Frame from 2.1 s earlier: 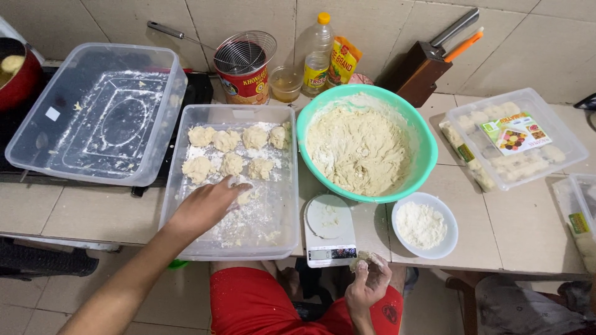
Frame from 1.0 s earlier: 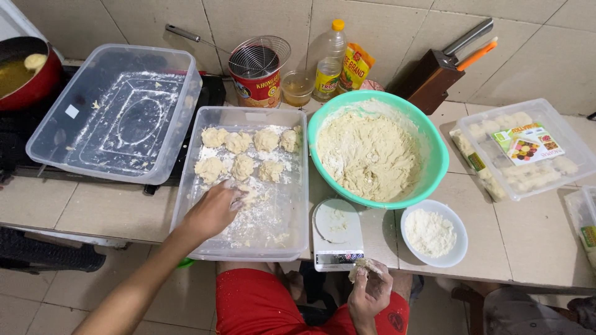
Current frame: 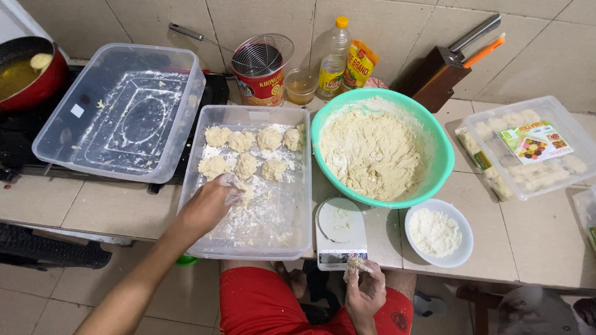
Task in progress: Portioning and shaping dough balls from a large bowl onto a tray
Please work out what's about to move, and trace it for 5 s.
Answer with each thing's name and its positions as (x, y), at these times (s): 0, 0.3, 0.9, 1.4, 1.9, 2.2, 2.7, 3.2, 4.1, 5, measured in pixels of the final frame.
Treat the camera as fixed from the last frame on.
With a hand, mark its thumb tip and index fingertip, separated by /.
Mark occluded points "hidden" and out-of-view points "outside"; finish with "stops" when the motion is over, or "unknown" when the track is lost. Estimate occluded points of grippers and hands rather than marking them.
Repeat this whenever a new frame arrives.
left hand: (231, 202)/(232, 200) (216, 208)/(246, 193) (225, 196)/(233, 196) (218, 194)/(233, 194) (221, 196)/(240, 196) (212, 197)/(237, 193) (218, 190)/(247, 173) (228, 206)/(249, 197) (220, 193)/(248, 181) (224, 196)/(253, 187)

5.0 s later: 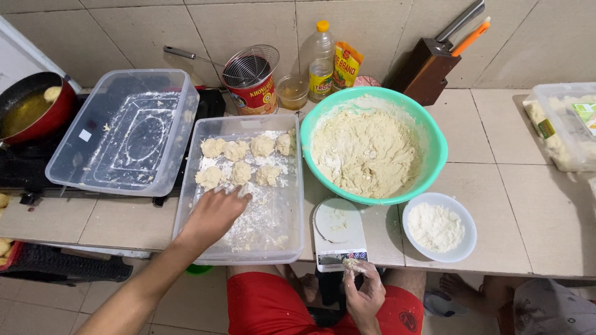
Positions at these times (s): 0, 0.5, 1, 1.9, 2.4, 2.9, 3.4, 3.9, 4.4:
small sticky dough ball: (240, 200) (241, 203) (239, 204) (238, 194) (243, 194) (242, 196) (240, 213) stops
left hand: (220, 203)/(247, 193) (224, 207)/(238, 208) (248, 211)/(238, 198) (250, 199)/(239, 181) (253, 202)/(247, 177) (208, 198)/(256, 167) (239, 198)/(243, 179) (282, 218)/(283, 196) (346, 204)/(345, 191)
right hand: (349, 271)/(355, 267) (349, 271)/(355, 268) (350, 273)/(358, 268) (357, 274)/(376, 264) (433, 280)/(438, 272) (429, 275)/(465, 276) (427, 277)/(456, 275) (415, 266)/(421, 257) (416, 235)/(424, 217)

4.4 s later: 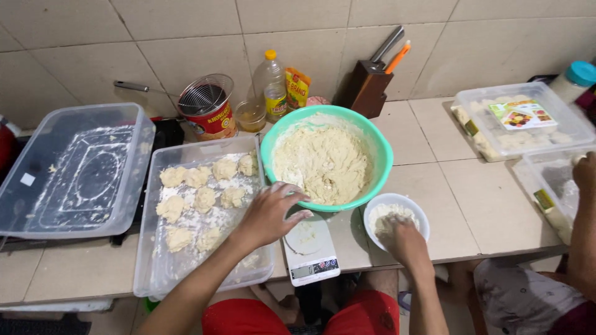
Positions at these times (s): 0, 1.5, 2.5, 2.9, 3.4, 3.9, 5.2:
left hand: (310, 214)/(308, 202) (327, 185)/(326, 173) (315, 174)/(315, 164) (312, 176)/(315, 167) (312, 173)/(314, 168) (284, 148)/(286, 137) (268, 146)/(271, 137)
right hand: (380, 235)/(385, 218) (376, 198)/(375, 183) (334, 178)/(337, 171) (321, 174)/(331, 160) (353, 168)/(357, 161) (318, 159)/(317, 151) (298, 180)/(301, 172)

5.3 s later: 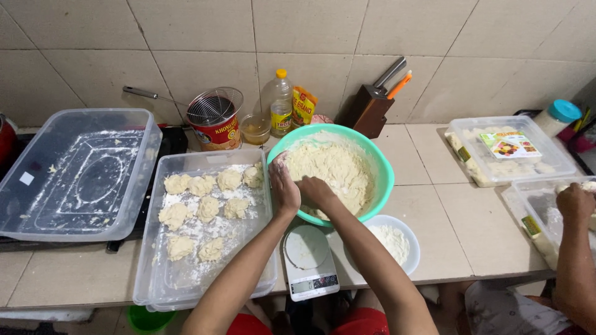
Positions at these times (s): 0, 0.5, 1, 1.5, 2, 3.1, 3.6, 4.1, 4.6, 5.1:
rough dough lump: hidden (324, 181) (341, 170) (325, 177) hidden (335, 164) (319, 176) (308, 171) (319, 224) (317, 234)
left hand: (280, 160)/(278, 155) (287, 163)/(297, 161) (301, 162)/(303, 159) (307, 163)/(318, 170) (307, 162)/(300, 148) (307, 164)/(311, 165) (328, 175)/(322, 162) (322, 171)/(318, 164) (320, 237)/(326, 220) (304, 242)/(322, 241)
right hand: (301, 196)/(302, 190) (325, 187)/(328, 184) (341, 176)/(337, 171) (340, 177)/(326, 175) (305, 206)/(306, 186) (342, 170)/(338, 162) (329, 195)/(323, 187) (351, 170)/(355, 146) (345, 179)/(349, 166) (343, 183)/(344, 172)

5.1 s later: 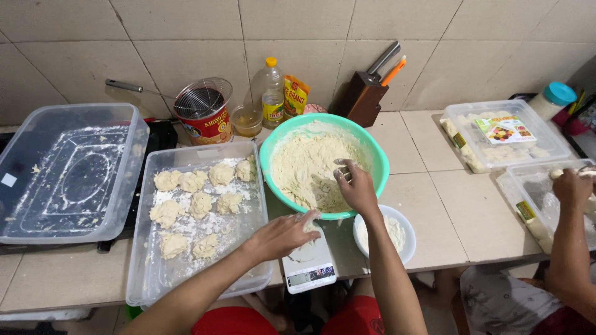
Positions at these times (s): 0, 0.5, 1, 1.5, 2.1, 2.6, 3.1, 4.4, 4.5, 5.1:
rough dough lump: (310, 226) (305, 244) (303, 241) (305, 238) (305, 238) (305, 238) (305, 238) (305, 238) (305, 238) (306, 243)
left hand: (298, 234)/(316, 233) (294, 245)/(312, 237) (293, 238)/(291, 230) (304, 212)/(301, 206) (306, 215)/(304, 210) (309, 241)/(306, 239) (313, 238)/(311, 239) (294, 205)/(294, 194) (295, 202)/(294, 192) (300, 246)/(298, 238)

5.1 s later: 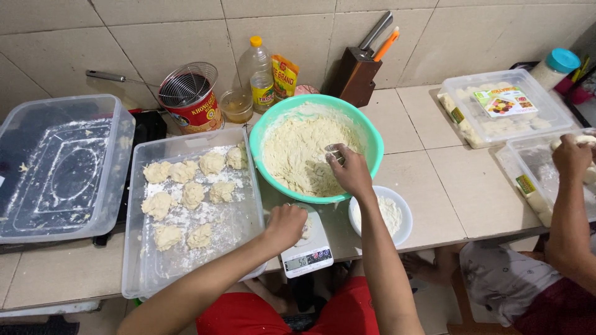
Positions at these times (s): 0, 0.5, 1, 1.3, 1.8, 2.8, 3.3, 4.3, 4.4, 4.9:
left hand: (297, 232)/(295, 225) (287, 221)/(290, 220) (283, 189)/(286, 181) (282, 177)/(287, 165) (296, 150)/(287, 138) (309, 175)/(318, 156) (291, 154)/(294, 146) (291, 169)/(295, 167) (292, 180)/(295, 179) (295, 224)/(296, 221)
right hand: (331, 157)/(331, 149) (331, 158)/(330, 150) (331, 159)/(330, 151) (331, 158)/(331, 151) (330, 160)/(330, 151) (322, 172)/(323, 148) (329, 167)/(328, 148) (330, 163)/(323, 136) (328, 165)/(329, 134) (327, 168)/(327, 142)

